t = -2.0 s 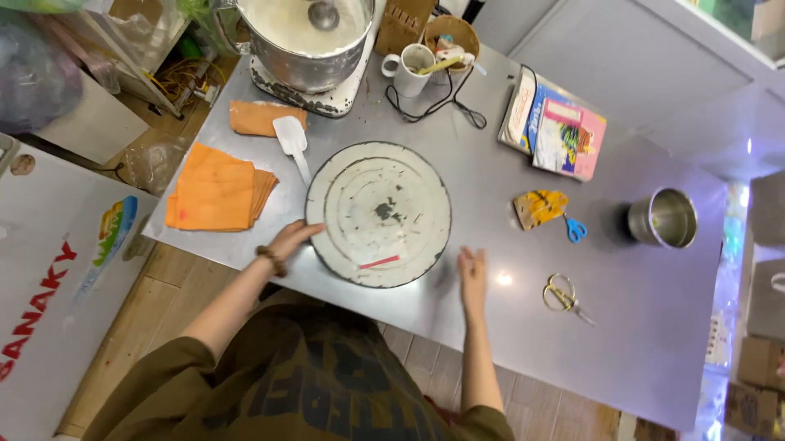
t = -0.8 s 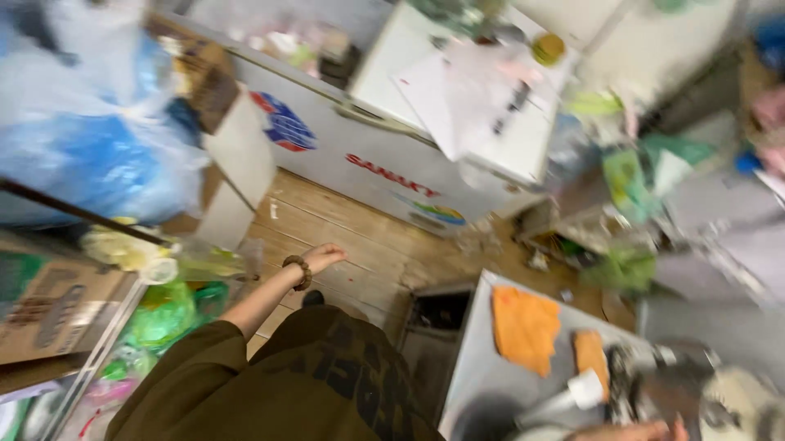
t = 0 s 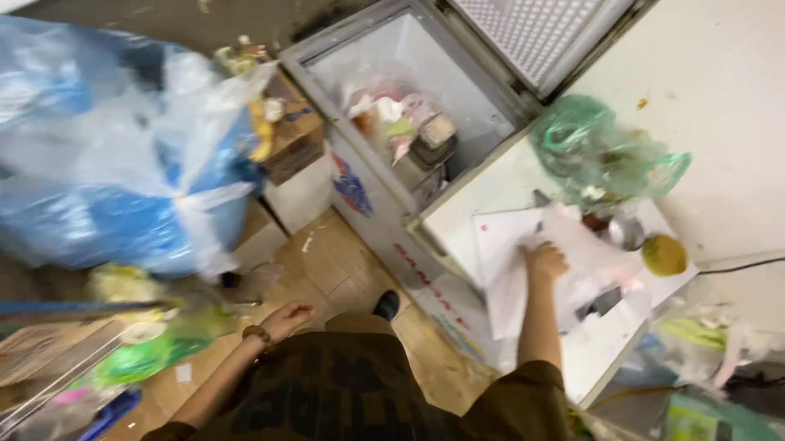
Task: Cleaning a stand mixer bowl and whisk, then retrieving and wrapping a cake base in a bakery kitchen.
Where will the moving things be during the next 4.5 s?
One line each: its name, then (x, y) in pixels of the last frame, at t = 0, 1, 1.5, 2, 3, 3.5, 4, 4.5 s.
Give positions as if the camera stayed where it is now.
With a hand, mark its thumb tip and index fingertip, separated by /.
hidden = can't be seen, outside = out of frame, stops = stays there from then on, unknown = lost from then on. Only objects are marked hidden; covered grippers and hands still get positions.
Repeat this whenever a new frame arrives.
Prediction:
clear plastic bag: (562, 263) (587, 216) (715, 267) (653, 295) (627, 321) (620, 306) (642, 290) (637, 287)
left hand: (312, 313)/(311, 306) (573, 254)/(585, 250) (765, 327)/(767, 325) (762, 296)/outside (741, 277)/(738, 273) (739, 251)/(744, 255) (710, 274)/(735, 265) (716, 240)/(729, 235)
right hand: (520, 247)/(551, 243) (537, 259)/(562, 234) (695, 317)/(717, 316) (667, 287)/(667, 285) (635, 287)/(663, 292) (637, 276)/(666, 279) (660, 276)/(656, 276) (646, 270)/(663, 268)

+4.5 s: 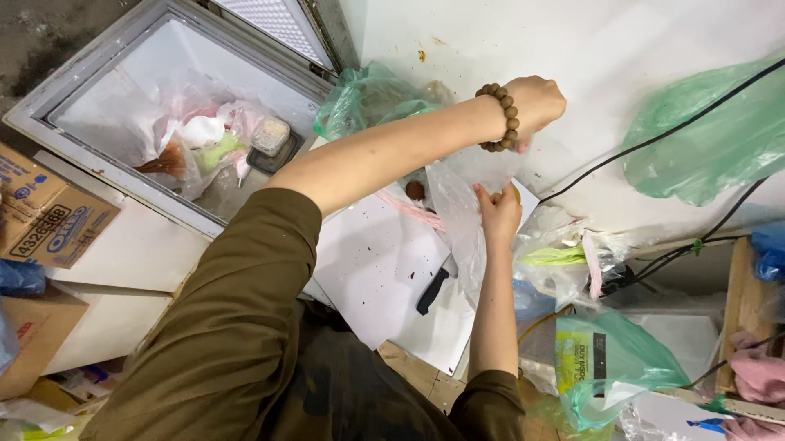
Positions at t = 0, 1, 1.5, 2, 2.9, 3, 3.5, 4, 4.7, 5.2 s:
clear plastic bag: (464, 206) (582, 324) outside (496, 407) (562, 275) (538, 271) hidden hidden hidden hidden
pink piping bag: (413, 212) (443, 245) (406, 334) (527, 373) (517, 275) hidden hidden hidden hidden hidden
left hand: (513, 133)/(518, 125) (413, 256)/(415, 245) (413, 298)/(419, 302) (536, 336)/(543, 337) (515, 308)/(510, 297) (519, 301)/(514, 299) (530, 318)/(530, 307) (445, 349)/(446, 340) (473, 200)/(472, 201) (456, 196)/(452, 190)
right hand: (476, 185)/(494, 178) (630, 341)/(614, 358) outside (516, 368)/(512, 371) (554, 270)/(565, 266) (529, 276)/(539, 269) (525, 309)/(520, 298) (450, 234)/(451, 213) (463, 244)/(471, 238) (441, 229)/(452, 228)

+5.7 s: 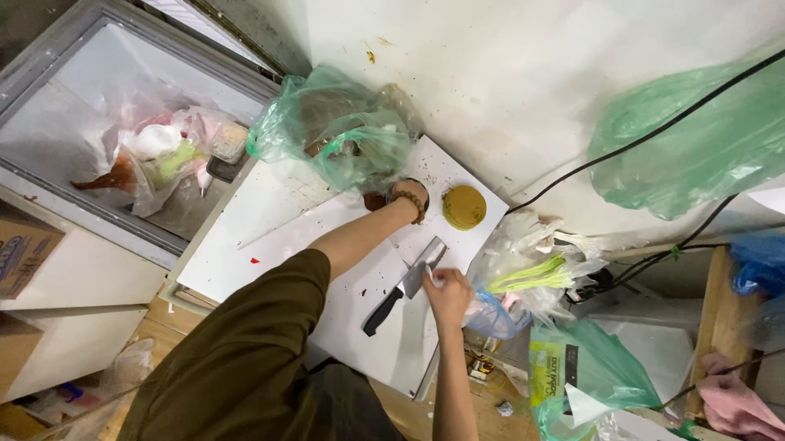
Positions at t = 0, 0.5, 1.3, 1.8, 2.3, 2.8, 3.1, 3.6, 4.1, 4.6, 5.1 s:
bunch of metal piping tips: hidden (311, 268) outside hidden hidden hidden hidden hidden hidden hidden hidden
single metal piping tip: (429, 272) (402, 316) outside outside outside hidden hidden hidden hidden hidden hidden
left hand: (409, 212)/(406, 210) (321, 258)/(327, 250) outside unknown
right hand: (425, 275)/(436, 277) (397, 309)/(401, 310) outside outside outside unknown

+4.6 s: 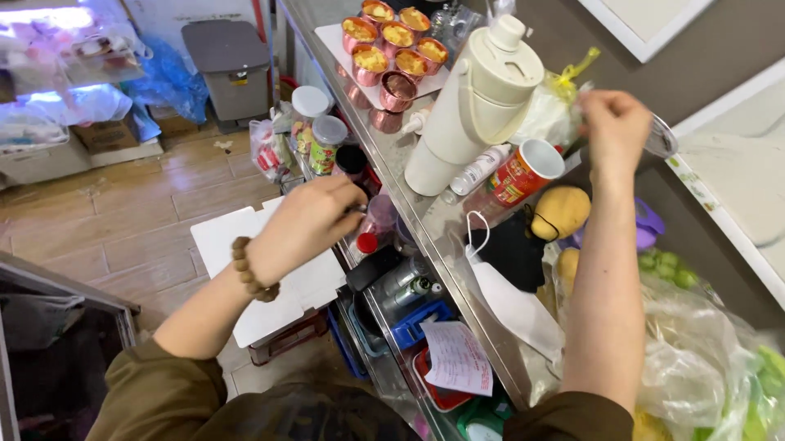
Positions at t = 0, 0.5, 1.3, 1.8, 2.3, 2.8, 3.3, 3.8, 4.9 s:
bunch of metal piping tips: (359, 211) (339, 214) hidden hidden hidden hidden hidden hidden hidden
small clear plastic container: hidden (474, 76) (474, 76) (438, 73) (465, 47) (357, 90) (463, 96) hidden hidden
left hand: (355, 218)/(357, 203) (339, 215)/(343, 204) (473, 25)/(476, 20) (448, 39)/(442, 33) (491, 54)/(480, 1) (367, 127)/(449, 60) (489, 84)/(482, 25) unknown
right hand: (593, 95)/(590, 98) (489, 321)/(484, 290) outside/(390, 438) unknown

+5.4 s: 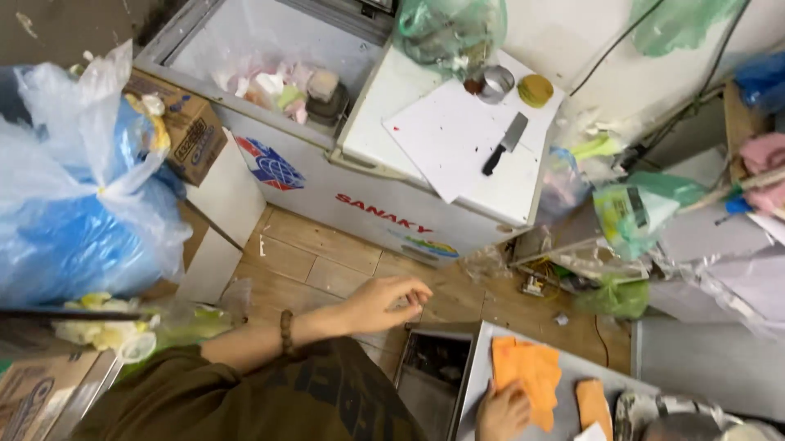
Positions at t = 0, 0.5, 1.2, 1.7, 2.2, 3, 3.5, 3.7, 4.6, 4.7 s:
white cutting board: (448, 137) (448, 137) (406, 168) (426, 173) (448, 158) (410, 139) stops
black-handled knife: (505, 143) (505, 143) (483, 141) (504, 124) (514, 132) (448, 110) outside stops
green plastic bag: (449, 31) (449, 31) (449, 31) (449, 31) (449, 31) (449, 31) (449, 31) (380, 22) (363, 4) (363, 4)
plastic-wrapped chocolate cake base: hidden hidden (393, 56) (393, 56) (393, 56) (393, 56) (393, 56) (385, 58) outside outside
left hand: (418, 312)/(428, 298) (410, 213)/(408, 210) (395, 232)/(393, 235) (412, 242)/(413, 248) (399, 190)/(391, 185) (330, 142)/(318, 127) (229, 134)/(224, 129) (194, 127)/(190, 123) unknown
right hand: (493, 378)/(521, 379) (492, 333)/(514, 334) (490, 152)/(495, 168) (491, 192)/(513, 181) (499, 204)/(526, 195) (454, 181)/(456, 183) (305, 82)/(313, 59) (369, 68)/(381, 65) (344, 136)/(344, 144) (343, 139)/(346, 146)

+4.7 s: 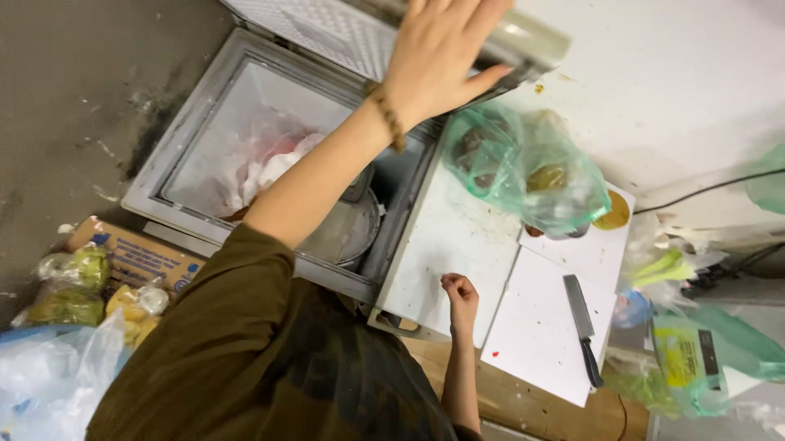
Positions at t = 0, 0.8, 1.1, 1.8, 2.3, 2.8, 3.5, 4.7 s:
green plastic bag: (525, 169) (525, 169) (525, 169) (498, 171) (469, 136) (459, 139) (490, 189) (500, 217)
plastic-wrapped chocolate cake base: (483, 149) (483, 149) (483, 149) (483, 149) (483, 149) (465, 147) (519, 194) (457, 311)
right hand: (446, 281)/(451, 292) (521, 264)/(508, 255) (574, 262)/(526, 237) (493, 201)/(490, 192) (440, 229)/(447, 211) (470, 166)/(481, 157) (545, 149)/(536, 152) (432, 328)/(431, 318)

